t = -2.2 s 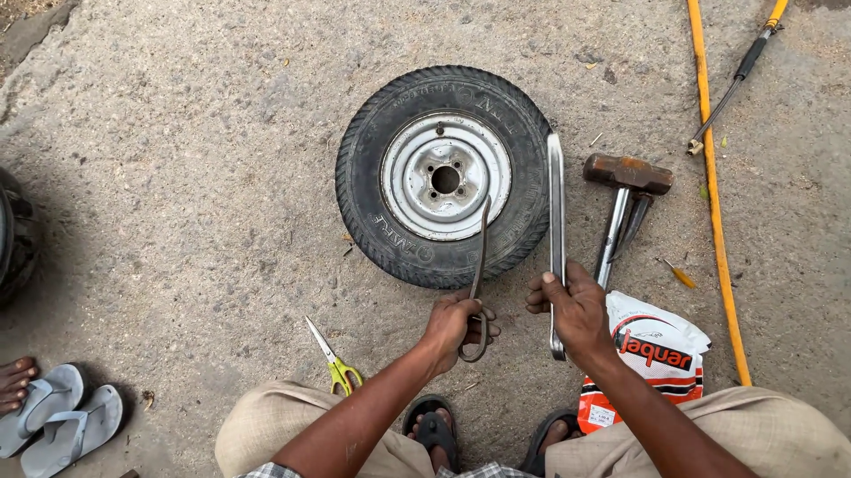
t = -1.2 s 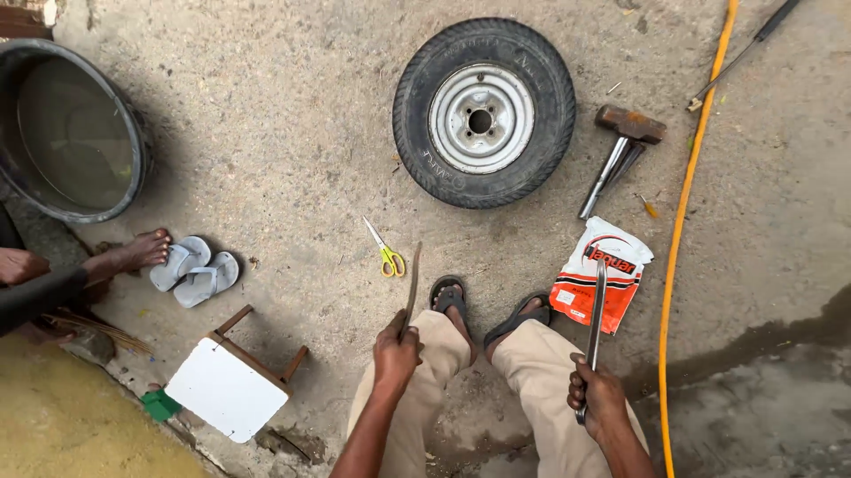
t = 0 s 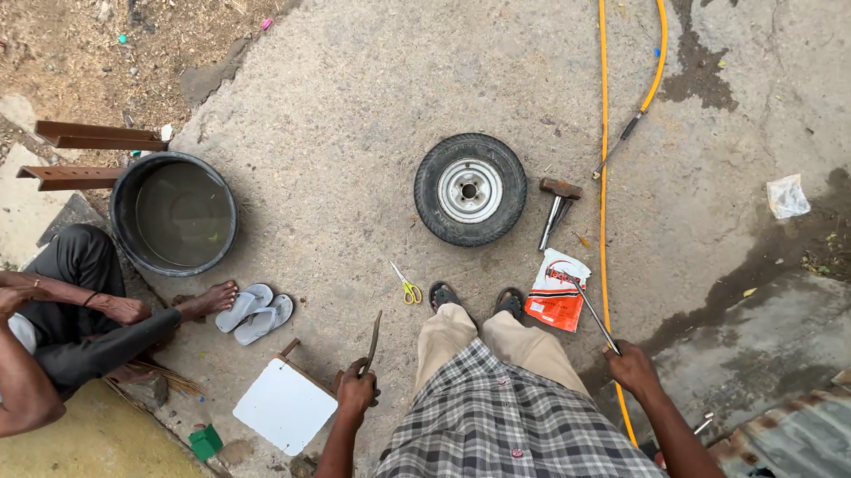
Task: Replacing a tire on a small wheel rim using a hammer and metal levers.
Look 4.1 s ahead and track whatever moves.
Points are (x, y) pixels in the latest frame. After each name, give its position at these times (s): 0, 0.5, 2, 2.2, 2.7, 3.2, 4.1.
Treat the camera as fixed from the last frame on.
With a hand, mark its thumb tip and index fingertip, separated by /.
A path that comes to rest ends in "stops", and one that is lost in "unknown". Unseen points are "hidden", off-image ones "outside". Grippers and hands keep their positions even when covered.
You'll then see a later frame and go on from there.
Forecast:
dark rusty tire lever: (372, 348) (341, 322) (341, 106) (380, 89) (429, 56) (477, 95) (466, 150)
shiny chrome tire lever: (598, 323) (625, 312) (601, 231) (629, 227) (607, 232) (536, 179) (520, 157)
left hand: (372, 373)/(368, 361) (344, 340)/(340, 332) (335, 122)/(331, 120) (370, 115)/(364, 110) (422, 71)/(417, 71) (469, 100)/(466, 103) (459, 150)/(460, 156)
right hand: (608, 350)/(615, 351) (637, 337)/(647, 342) (610, 259)/(616, 263) (634, 258)/(639, 264) (608, 249)/(602, 252) (534, 193)/(538, 196) (522, 165)/(523, 165)

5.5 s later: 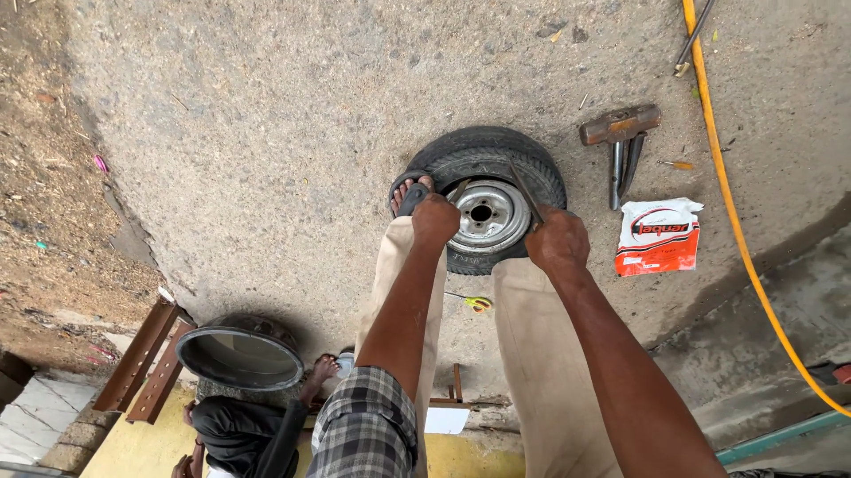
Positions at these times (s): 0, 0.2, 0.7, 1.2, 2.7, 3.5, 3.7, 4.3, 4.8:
dark rusty tire lever: (452, 199) (456, 198) (462, 215) (467, 202) (472, 228) (474, 227) (472, 228) (474, 219) (479, 226)
shiny chrome tire lever: (529, 199) (528, 201) (525, 207) (529, 218) (511, 206) (516, 216) (517, 218) (507, 220) (518, 228)
left hand: (447, 207)/(442, 208) (452, 203)/(444, 204) (472, 222)/(468, 226) (473, 217)/(472, 219) (483, 257)/(479, 259) (484, 257)/(480, 258) (481, 259)/(479, 261) (484, 245)/(480, 242) (486, 259)/(475, 251)
right hand: (538, 231)/(538, 208) (539, 232)/(539, 207) (538, 232)/(538, 208) (543, 240)/(539, 216) (550, 222)/(532, 205) (536, 227)/(542, 227) (524, 242)/(526, 250) (523, 248)/(520, 253) (528, 260)/(538, 263)

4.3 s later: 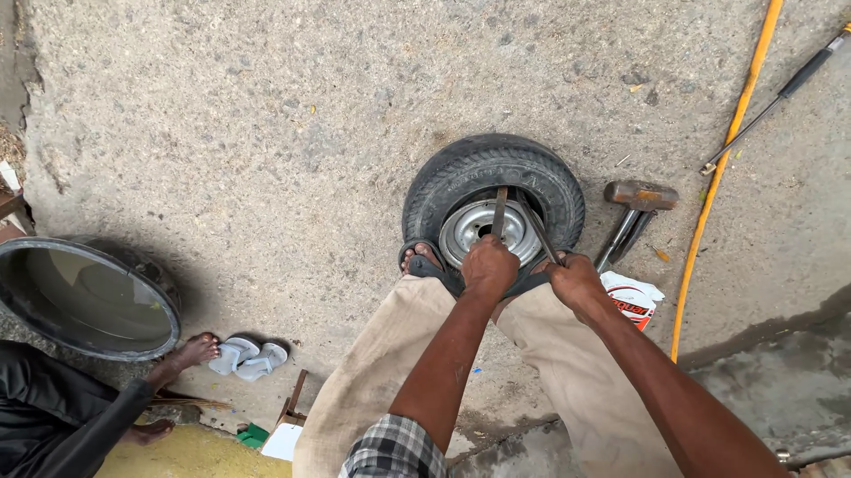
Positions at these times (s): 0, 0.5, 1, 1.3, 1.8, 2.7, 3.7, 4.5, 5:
dark rusty tire lever: (499, 222) (498, 232) (498, 231) (494, 231) (498, 230) (498, 228) (498, 230) (492, 253) (487, 233)
shiny chrome tire lever: (540, 234) (538, 248) (539, 241) (527, 248) (533, 246) (548, 243) (552, 246) (520, 282) (531, 259)
left hand: (502, 252)/(493, 249) (494, 269)/(482, 256) (498, 269)/(487, 259) (486, 273)/(476, 258) (498, 266)/(483, 250) (503, 263)/(493, 267) (502, 260)/(494, 261) (478, 227)/(467, 215) (483, 263)/(470, 250)
right hand: (548, 268)/(539, 273) (540, 284)/(545, 292) (541, 280)/(541, 289) (519, 295)/(524, 300) (535, 283)/(541, 290) (554, 275)/(552, 281) (559, 274)/(552, 277) (502, 287)/(510, 282) (540, 306)/(548, 304)

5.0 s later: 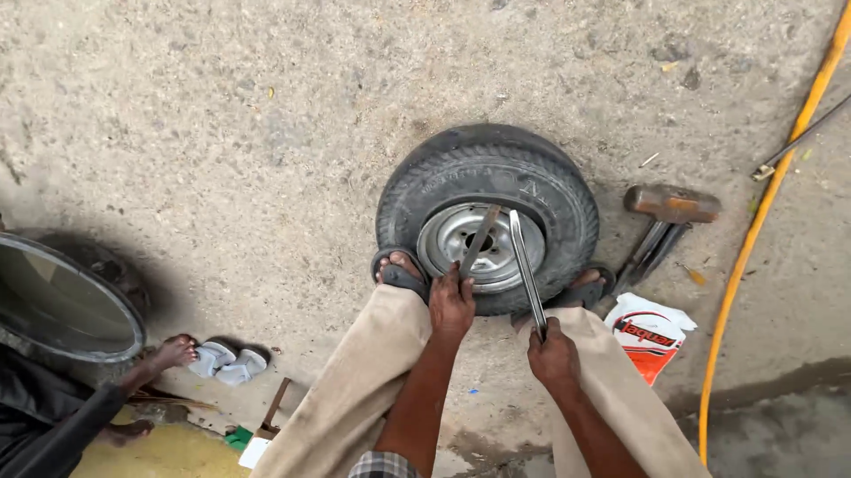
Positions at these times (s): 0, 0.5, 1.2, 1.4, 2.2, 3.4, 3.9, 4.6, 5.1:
dark rusty tire lever: (476, 246) (471, 245) (482, 249) (482, 247) (476, 266) (475, 268) (463, 211) (460, 243) (460, 243)
shiny chrome tire lever: (528, 278) (608, 321) (600, 295) (595, 293) (577, 299) outside (845, 291) (641, 262) (554, 230)
left hand: (469, 281)/(456, 264) (472, 285)/(452, 279) (480, 291)/(464, 282) (474, 301)/(466, 285) (471, 311)/(456, 287) (474, 316)/(463, 321) (473, 329)/(452, 313) (454, 332)/(448, 313) (378, 289)/(379, 274)
right hand: (535, 334)/(546, 333) (638, 379)/(648, 348) (618, 333)/(624, 324) (619, 335)/(624, 325) (586, 327)/(600, 318) outside outside (664, 288)/(673, 270) (593, 253)/(599, 239)

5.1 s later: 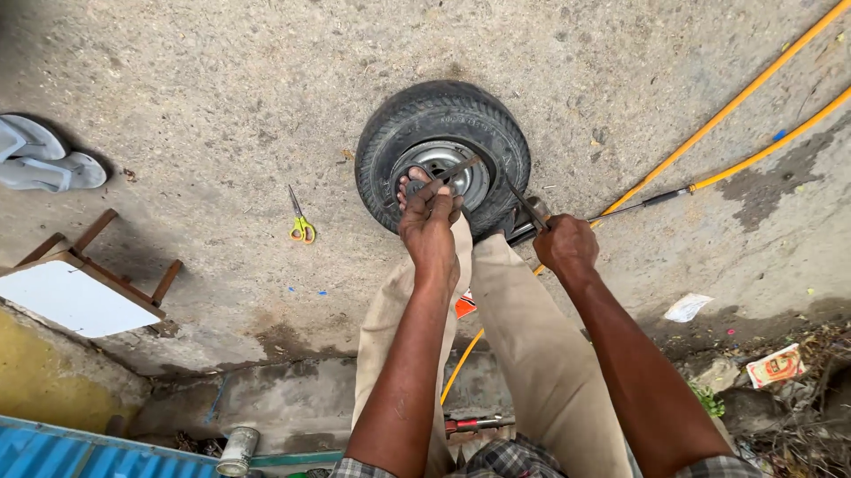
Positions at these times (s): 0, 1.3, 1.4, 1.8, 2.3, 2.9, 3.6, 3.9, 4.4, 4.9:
shiny chrome tire lever: (528, 208) (558, 218) (561, 211) (538, 211) (534, 214) (527, 219) (493, 256) (468, 247) (413, 205) (505, 246)
left hand: (444, 192)/(443, 182) (488, 234)/(483, 228) (518, 237)/(507, 233) (539, 190)/(512, 212) (530, 201)/(507, 218) (528, 212)/(520, 219) (503, 228)/(502, 228) (492, 224)/(478, 230) (446, 202)/(447, 199) (513, 240)/(500, 244)
right hand: (546, 232)/(548, 226) (584, 236)/(586, 231) (589, 234)/(591, 228) (574, 225)/(584, 226) (571, 222)/(577, 227) (559, 234)/(570, 249) (494, 265)/(483, 280) (453, 266)/(444, 264) (413, 205)/(403, 208) (530, 277)/(521, 282)

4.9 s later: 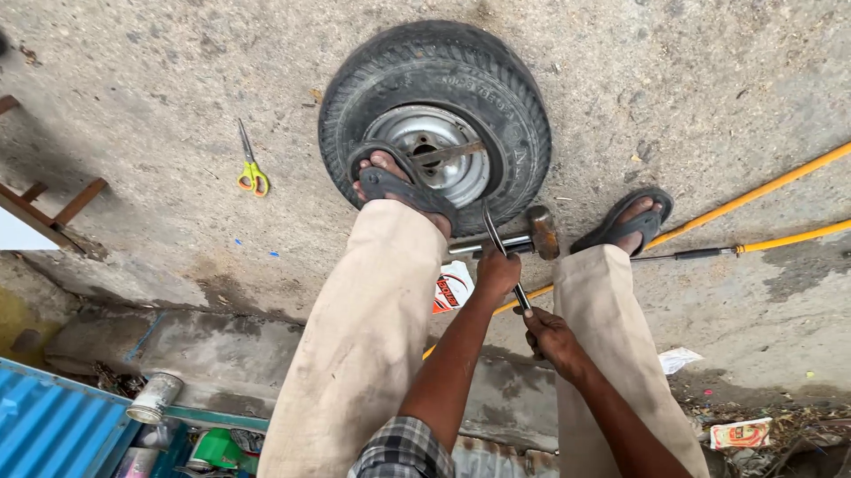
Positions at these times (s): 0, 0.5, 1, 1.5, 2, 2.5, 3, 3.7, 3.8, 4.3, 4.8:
shiny chrome tire lever: (505, 260) (500, 248) (482, 259) (476, 266) (457, 277) (432, 276) (389, 230) (515, 249) (525, 230) (510, 238) (482, 348)
left hand: (517, 254)/(500, 254) (511, 239)/(474, 244) (495, 249)/(475, 243) (485, 258)/(485, 259) (468, 273)/(459, 274) (443, 280)/(440, 273) (453, 251)/(440, 246) (298, 322)/(276, 274) (279, 403)/(244, 342) (295, 459)/(260, 398) (235, 472)/(209, 422)
right hand: (527, 310)/(514, 311) (526, 283)/(526, 299) (502, 296)/(500, 325) (484, 297)/(469, 320) (460, 296)/(443, 319) (446, 275)/(424, 297) (420, 238)/(406, 248) (509, 295)/(527, 274) (515, 279)/(529, 259) (500, 277)/(504, 267) (471, 375)/(470, 362)

